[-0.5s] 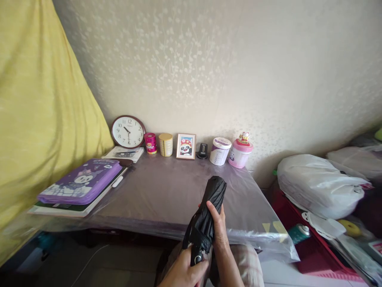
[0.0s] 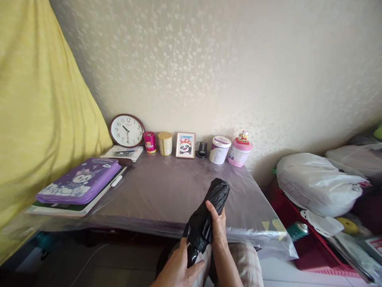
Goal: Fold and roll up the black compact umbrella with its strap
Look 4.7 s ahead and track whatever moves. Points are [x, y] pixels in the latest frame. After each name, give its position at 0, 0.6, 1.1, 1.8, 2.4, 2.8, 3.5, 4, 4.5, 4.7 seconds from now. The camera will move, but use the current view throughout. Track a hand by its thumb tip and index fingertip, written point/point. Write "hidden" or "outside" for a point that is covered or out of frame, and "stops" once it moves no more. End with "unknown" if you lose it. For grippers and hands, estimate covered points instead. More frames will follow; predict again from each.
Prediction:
black compact umbrella: [205, 222] [199, 223] [199, 226] [197, 232] [201, 239] [197, 235] [182, 231] [180, 230] [179, 229] [177, 227]
right hand: [209, 202]/[212, 199] [201, 205]/[206, 201] [202, 201]/[205, 197] [206, 201]/[202, 196] unknown

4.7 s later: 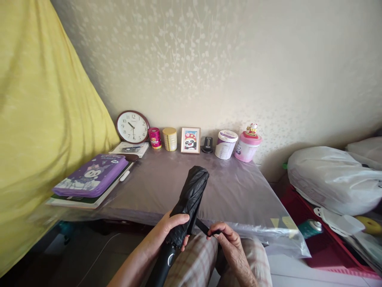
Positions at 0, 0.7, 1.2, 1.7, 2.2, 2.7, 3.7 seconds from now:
black compact umbrella: [182, 222] [190, 231] [189, 231] [190, 232] [189, 234] [187, 233] [165, 183]
left hand: [187, 214]/[187, 220] [200, 235]/[201, 220] [198, 236]/[199, 221] [201, 239]/[199, 223] [200, 237]/[197, 225] [197, 235]/[196, 224] [165, 192]/[160, 181]
right hand: [217, 232]/[213, 232] [208, 224]/[200, 224] [201, 223]/[198, 218] [198, 222]/[196, 223] [199, 221]/[195, 219] [200, 220]/[195, 217] [229, 224]/[225, 222]

